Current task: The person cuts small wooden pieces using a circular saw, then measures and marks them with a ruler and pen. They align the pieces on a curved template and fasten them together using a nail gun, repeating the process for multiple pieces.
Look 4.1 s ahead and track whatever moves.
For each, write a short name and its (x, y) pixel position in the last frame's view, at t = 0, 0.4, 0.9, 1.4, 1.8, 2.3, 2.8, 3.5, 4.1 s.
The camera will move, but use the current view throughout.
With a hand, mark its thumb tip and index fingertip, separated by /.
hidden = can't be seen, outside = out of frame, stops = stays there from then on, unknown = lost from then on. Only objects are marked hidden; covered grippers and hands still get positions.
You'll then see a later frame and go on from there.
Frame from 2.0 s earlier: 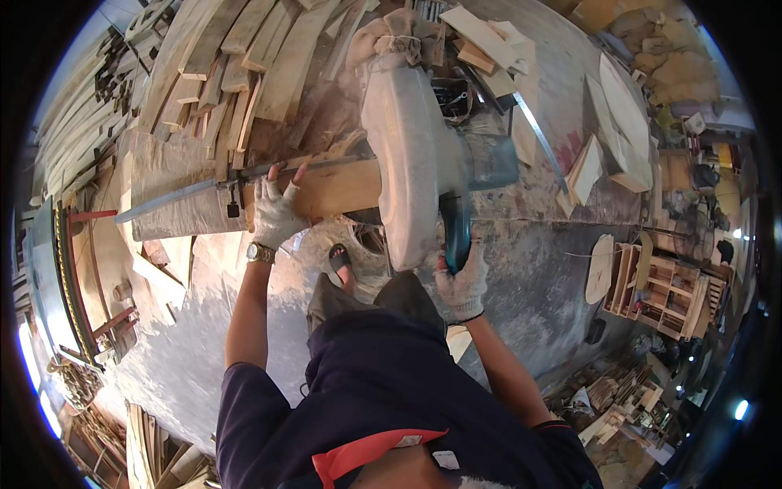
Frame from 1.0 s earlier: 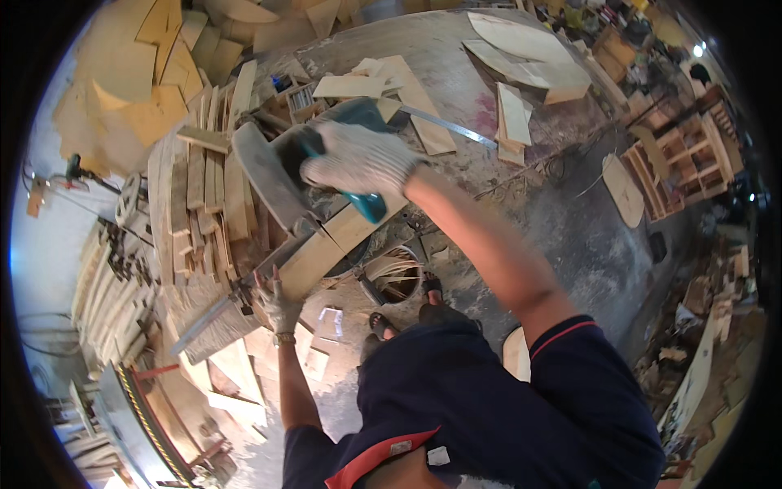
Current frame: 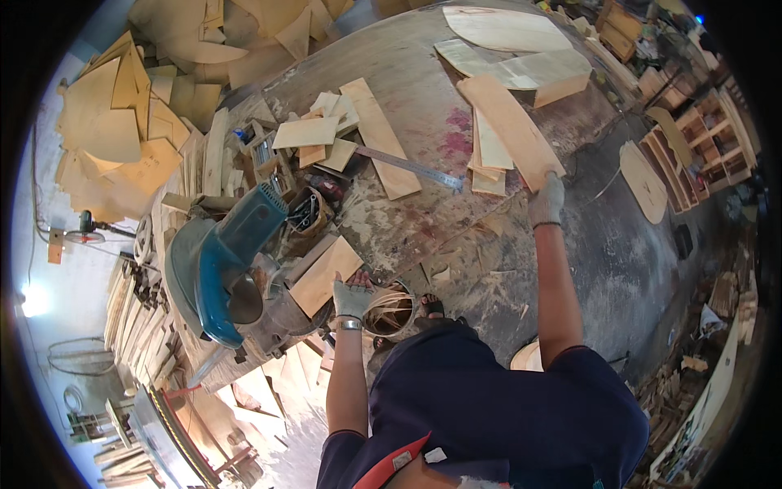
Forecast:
light wooden plank: (511, 132) (492, 129) stops
short wooden offcut: (326, 276) (359, 290) (314, 143) stops
light wooden plank: (380, 138) (380, 138) (381, 138) (379, 138) (391, 131) (468, 283) (428, 334) (313, 389) (317, 403)
left hand: (335, 271)/(353, 270) (372, 301)/(373, 301) (341, 193)/(353, 188) (416, 311)/(419, 308) (375, 327)/(378, 322) (429, 324)/(422, 302) (428, 336)/(448, 320) (338, 392)/(318, 370) (341, 420)/(312, 405)
right hand: (553, 163)/(541, 160) (411, 210)/(422, 197) (398, 197)/(412, 179) (396, 197)/(417, 171) (406, 192)/(421, 172) (501, 355)/(521, 333) (522, 396)/(526, 365) (330, 336)/(320, 315) (321, 296)/(308, 280)

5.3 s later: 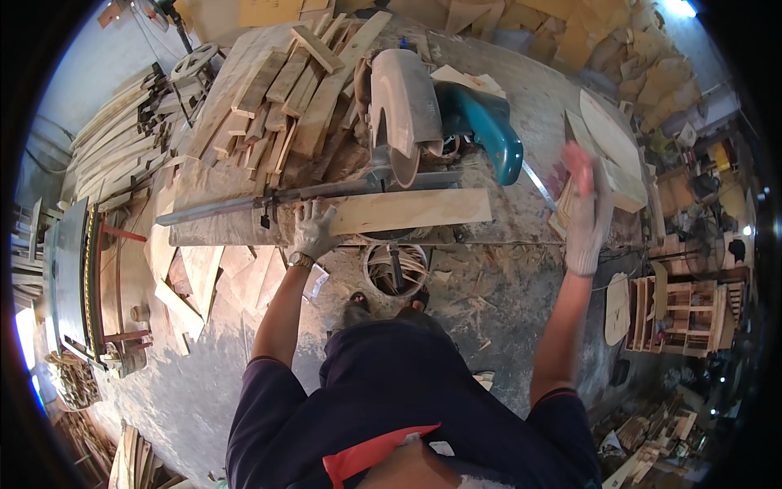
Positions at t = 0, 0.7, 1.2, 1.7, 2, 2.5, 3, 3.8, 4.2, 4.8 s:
teal miter saw: (434, 116) (426, 116) (432, 150) (430, 174) (427, 181) (422, 192) (429, 154) (423, 114) stops
light wooden plank: (391, 211) (375, 208) (353, 212) (342, 216) (341, 219) (341, 220) (340, 215) (350, 379) (396, 451) (447, 344)
short wooden offcut: hidden hidden hidden hidden hidden hidden (434, 192) (400, 203) (583, 131) (451, 95)
left hand: (344, 239)/(332, 207) (335, 229)/(314, 183) (340, 231)/(318, 180) (342, 236)/(319, 184) (340, 241)/(318, 188) (337, 245)/(315, 192) (328, 238)/(307, 186) (373, 387)/(344, 396) (402, 409)/(395, 423) (466, 365)/(444, 359)
right hand: (587, 170)/(575, 150) (462, 116)/(471, 90) (475, 204)/(479, 175) (450, 258)/(468, 225) (446, 264)/(466, 232) (438, 273)/(460, 243) (454, 220)/(464, 181) (441, 196)/(444, 196) (628, 179)/(620, 178) (505, 341)/(504, 332)

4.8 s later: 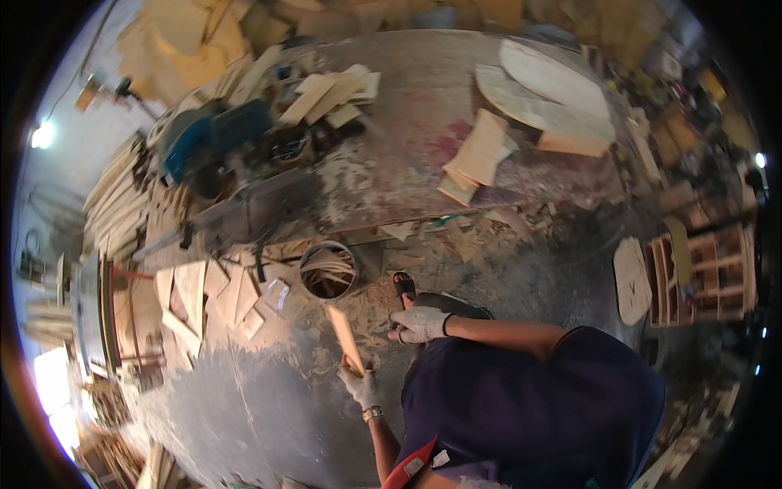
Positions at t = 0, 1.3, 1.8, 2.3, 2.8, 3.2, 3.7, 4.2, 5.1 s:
light wooden plank: (484, 147) (484, 147) (487, 143) (477, 158) (478, 177) (491, 176) (508, 159) hidden hidden
light wooden plank: (346, 340) (578, 211) (593, 174) (584, 159) (549, 151) (541, 159) (527, 159) hidden hidden
stack of thin wooden boards: (477, 158) (477, 158) (481, 155) (476, 170) (480, 188) (491, 184) (504, 169) (493, 154) (489, 162)
left hand: (371, 363)/(345, 355) (576, 205)/(574, 204) (507, 168)/(481, 134) (491, 189)/(459, 163) (491, 204)/(461, 216) (510, 200)/(475, 219) (517, 185)/(496, 190) (508, 176)/(495, 180) (506, 181)/(487, 182)
right hand: (392, 335)/(401, 325) (601, 254)/(602, 246) (597, 190)/(593, 189) (589, 171)/(585, 169) (562, 158)/(554, 151) (554, 166)/(546, 160) (541, 167)/(535, 162) (500, 164)/(492, 152) (501, 167)/(492, 162)

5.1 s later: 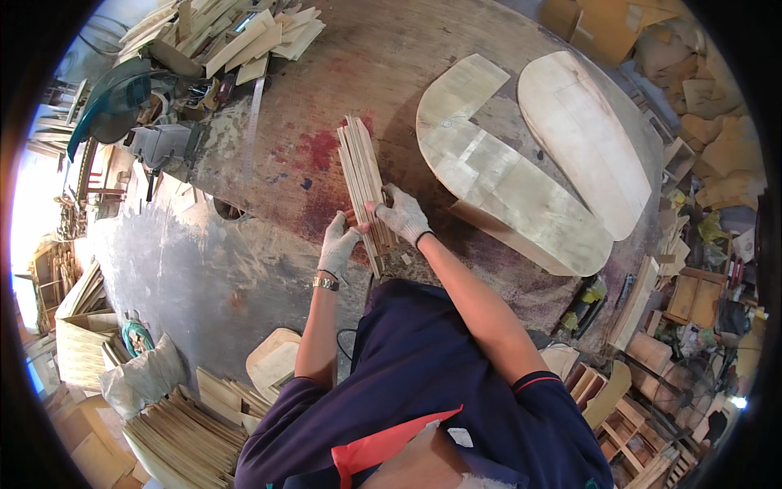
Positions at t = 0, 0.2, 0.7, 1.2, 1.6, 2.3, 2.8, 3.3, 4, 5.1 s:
stack of thin wooden boards: (364, 189) (364, 191) (364, 177) (365, 173) (366, 170) (378, 184) (379, 190) (528, 247) (602, 325) (604, 328)
taped rectangular wooden board: hidden hidden hidden hidden hidden hidden (350, 193) (347, 212) (343, 213) (328, 224)
left hand: (367, 223)/(357, 207) (363, 223)/(348, 196) (364, 218)/(358, 209) (360, 220)/(348, 204) (362, 220)/(354, 205) (371, 237)/(366, 207) (363, 239)/(363, 228) (354, 223)/(333, 201) (351, 215)/(337, 206) (334, 227)/(323, 221)
right hand: (369, 205)/(387, 188) (370, 204)/(388, 189) (366, 204)/(382, 196) (367, 201)/(380, 201) (362, 201)/(380, 203) (378, 217)/(397, 210) (374, 226)/(398, 203) (500, 284)/(516, 256) (578, 340)/(591, 339) (594, 330)/(606, 335)

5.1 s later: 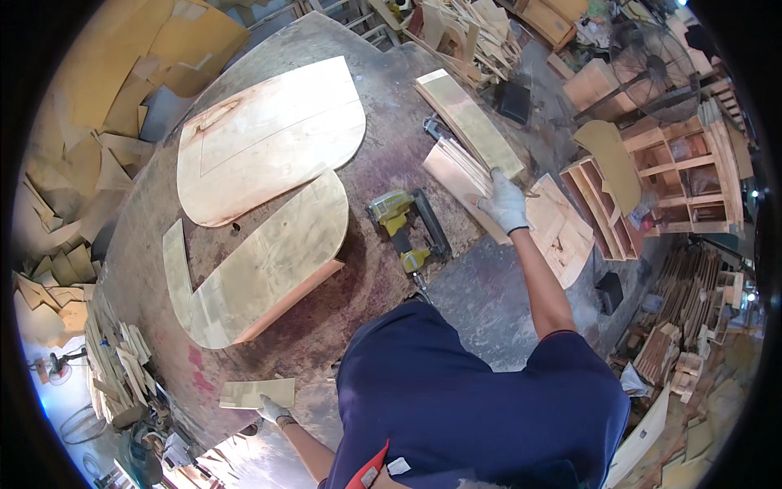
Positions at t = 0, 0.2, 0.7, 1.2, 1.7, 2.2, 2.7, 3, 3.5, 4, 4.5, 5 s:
stack of thin wooden boards: (469, 188) (459, 197) (455, 184) (449, 200) stops
taped rectangular wooden board: (258, 394) (259, 391) (262, 393) (242, 380) (311, 269) (362, 278) (308, 282) (245, 308) (320, 260) (305, 342) (266, 399) (261, 353)
curved L-shaped wooden template: (264, 269) (264, 269) (264, 269) (264, 269) (264, 269) (289, 258) (283, 333) (243, 343) (205, 274) (205, 274) (222, 253) (203, 253)
left hand: (260, 392)/(256, 393) (260, 391)/(256, 392) (266, 392)/(262, 393) (256, 385)/(251, 384) (251, 321)/(249, 321) (181, 264)/(182, 272) (213, 377)/(220, 375) (244, 435)/(250, 430) (292, 309)/(313, 293) (293, 369)/(279, 353) (298, 434)/(295, 432) (290, 392)/(282, 387)
right hand: (471, 199)/(494, 177) (465, 200)/(479, 183) (463, 217)/(478, 173) (420, 230)/(431, 199) (317, 286)/(318, 282) (364, 284)/(360, 273) (313, 293)/(320, 299) (256, 315)/(268, 317) (326, 277)/(333, 272) (341, 312)/(334, 304) (289, 261)/(296, 259) (264, 242)/(269, 245)

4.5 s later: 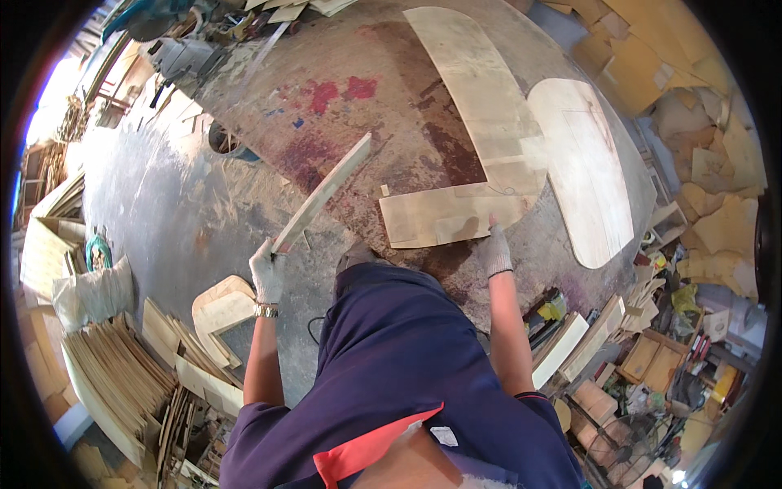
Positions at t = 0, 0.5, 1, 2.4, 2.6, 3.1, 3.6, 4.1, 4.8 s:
taped rectangular wooden board: (323, 193) (396, 190) (421, 199) (451, 204) (449, 205) (451, 206) (451, 211) stops
curved L-shaped wooden template: (500, 141) (521, 134) (521, 138) (513, 142) (513, 143) (513, 138) (514, 144) stops
left hand: (285, 244)/(283, 238) (346, 227)/(348, 215) (366, 221)/(361, 219) (396, 224)/(407, 210) (391, 227)/(408, 212) (395, 231)/(404, 220) (391, 240)/(407, 223) (389, 245)/(405, 226) (387, 247)/(404, 227)
right hand: (495, 215)/(486, 214) (535, 208)/(522, 205) (536, 224)/(524, 225) (514, 231)/(514, 230) (514, 231)/(513, 231) (515, 235)/(512, 234) (548, 233)/(536, 220) (542, 233)/(541, 224) (539, 237)/(545, 229)

